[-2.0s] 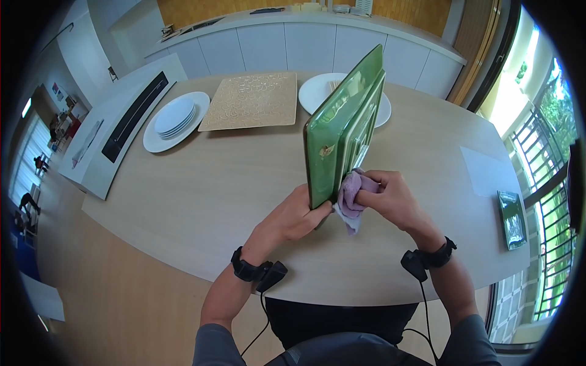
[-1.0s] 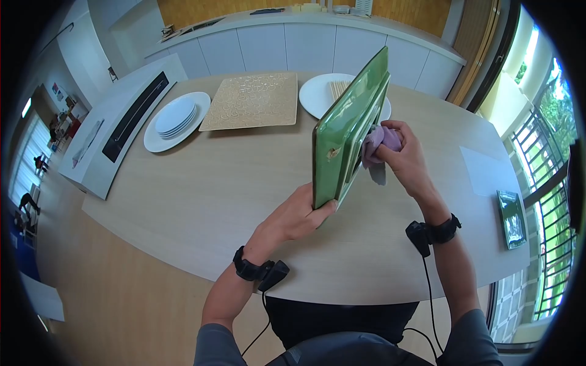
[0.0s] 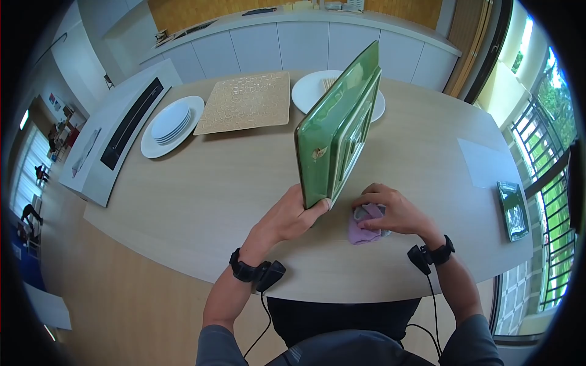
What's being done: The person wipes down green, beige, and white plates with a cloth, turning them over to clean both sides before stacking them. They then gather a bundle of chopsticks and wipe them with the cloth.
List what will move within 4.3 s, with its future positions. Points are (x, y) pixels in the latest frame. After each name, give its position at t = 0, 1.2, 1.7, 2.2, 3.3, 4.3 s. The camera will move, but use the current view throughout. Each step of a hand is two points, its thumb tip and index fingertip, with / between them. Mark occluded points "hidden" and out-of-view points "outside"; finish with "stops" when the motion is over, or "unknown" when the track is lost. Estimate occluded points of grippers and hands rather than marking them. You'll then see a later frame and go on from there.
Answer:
large green square plate: (339, 128) (392, 168) (405, 181) (412, 186) (409, 192) (400, 196)
purple and grey cloth: (368, 223) (447, 192) (454, 201) (453, 205) (443, 211) (444, 213)
left hand: (328, 201)/(323, 201) (342, 224)/(371, 177) (355, 227)/(393, 190) (378, 234)/(405, 200) (375, 244)/(401, 210) (332, 170)/(323, 164)
right hand: (363, 226)/(358, 202) (460, 143)/(427, 143) (458, 154)/(442, 161) (452, 169)/(444, 175) (435, 183)/(434, 187) (436, 187)/(437, 192)

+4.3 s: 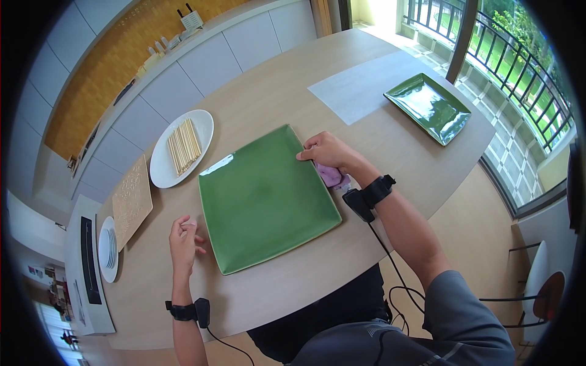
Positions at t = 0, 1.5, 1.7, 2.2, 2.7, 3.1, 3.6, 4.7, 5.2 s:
large green square plate: (266, 199) (264, 201) (264, 201) (272, 189) (322, 82) (343, 63) (348, 57) stops
purple and grey cloth: (332, 176) (355, 203) (356, 205) (362, 188) (395, 77) (397, 60) (395, 57) (382, 42) (292, 135)
left hand: (193, 221)/(190, 217) (208, 219)/(213, 227) (210, 224)/(215, 227) (215, 218)/(218, 216) (279, 102)/(279, 105) (315, 70)/(313, 74) (326, 60)/(324, 64) (318, 57)/(314, 68) (260, 149)/(271, 163)
right hand: (301, 159)/(309, 161) (321, 190)/(327, 185) (321, 190)/(325, 182) (328, 172)/(334, 169) (373, 67)/(373, 66) (384, 52)/(389, 53) (385, 48)/(389, 49) (371, 24)/(372, 27) (279, 106)/(276, 113)

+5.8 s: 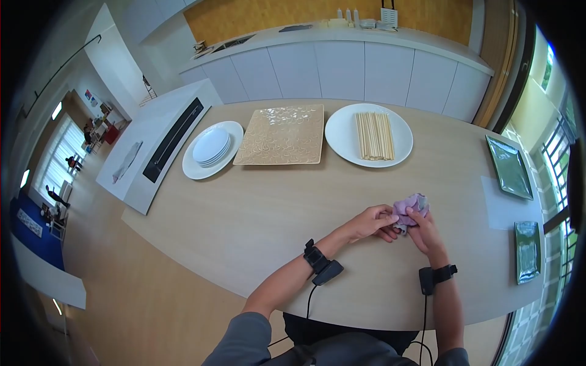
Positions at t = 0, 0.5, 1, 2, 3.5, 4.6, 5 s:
purple and grey cloth: (409, 211) (393, 203) (328, 190) (310, 181) (411, 286) (431, 289) (444, 272)
beige patterned square plate: (283, 135) (283, 135) (283, 135) (286, 137) (356, 208) (367, 226) (361, 226)
left hand: (396, 216)/(399, 217) (294, 175)/(300, 177) (230, 165)/(237, 164) (239, 160)/(245, 156) (303, 257)/(300, 227) (322, 274)/(319, 246) (324, 275)/(320, 246)
right hand: (411, 209)/(407, 201) (392, 201)/(392, 185) (331, 165)/(325, 169) (309, 159)/(314, 155) (410, 264)/(407, 248) (433, 264)/(429, 258) (452, 248)/(447, 243)

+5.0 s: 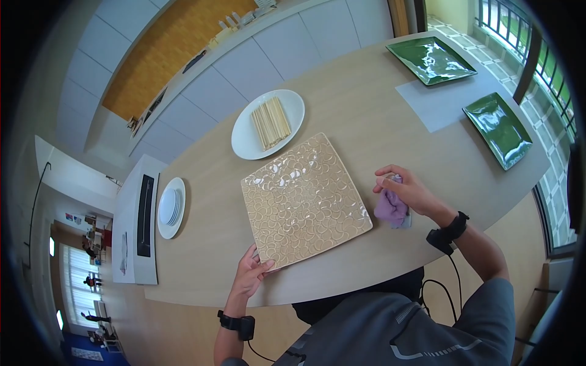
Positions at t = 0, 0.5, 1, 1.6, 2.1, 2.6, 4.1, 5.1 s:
small green square plate: (497, 130) (497, 130) (494, 132) (497, 132) (458, 70) (431, 57) stops
purple and grey cloth: (392, 206) (394, 205) (394, 205) (394, 205) (394, 205) (394, 205) (394, 205) (388, 176)
left hand: (273, 262)/(264, 240) (280, 178)/(285, 172) (475, 132)/(470, 141) (486, 140)/(484, 139) (435, 72)/(437, 73) (405, 58)/(407, 58) (355, 36)/(351, 41) (247, 209)/(256, 210)
right hand: (380, 180)/(377, 177) (469, 113)/(468, 109) (527, 129)/(527, 131) (526, 133)/(523, 132) (491, 73)/(487, 73) (460, 61)/(459, 61) (466, 48)/(466, 50) (395, 169)/(392, 160)

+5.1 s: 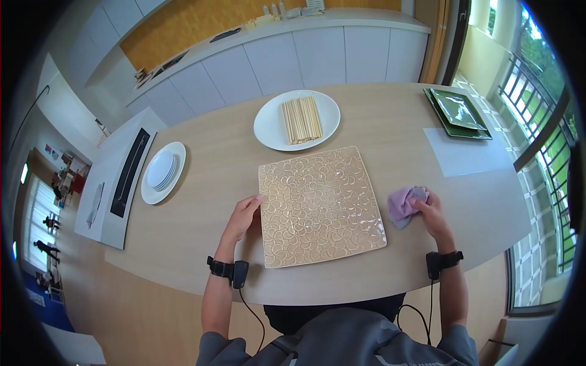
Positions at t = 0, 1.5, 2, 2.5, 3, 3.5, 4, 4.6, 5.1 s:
purple and grey cloth: (406, 204) (352, 194) (331, 194) (328, 209) (333, 188) (342, 218) (304, 209) (331, 170) (357, 193)
left hand: (259, 198)/(266, 201) (271, 190)/(278, 194) (272, 189)/(278, 196) (273, 192)/(279, 196) (273, 193)/(279, 196) (273, 193)/(279, 198) (273, 193)/(284, 193) stops
right hand: (413, 200)/(411, 191) (381, 176)/(379, 173) (336, 203)/(327, 192) (330, 231)/(325, 223) (329, 204)/(324, 189) (343, 236)/(330, 225) (308, 228)/(292, 213) (336, 187)/(321, 173) (364, 208)/(351, 198)

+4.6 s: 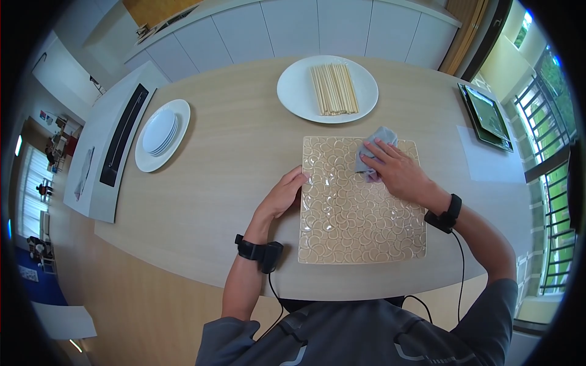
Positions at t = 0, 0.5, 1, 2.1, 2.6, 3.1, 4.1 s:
purple and grey cloth: (375, 154) (400, 185) (352, 219) (373, 155) (385, 199) (353, 183) (385, 202)
right hand: (380, 175)/(365, 156) (408, 203)/(396, 190) (366, 239)/(345, 238) (382, 176)/(366, 158) (391, 215)/(379, 205) (360, 202)/(346, 188) (392, 224)/(378, 209)

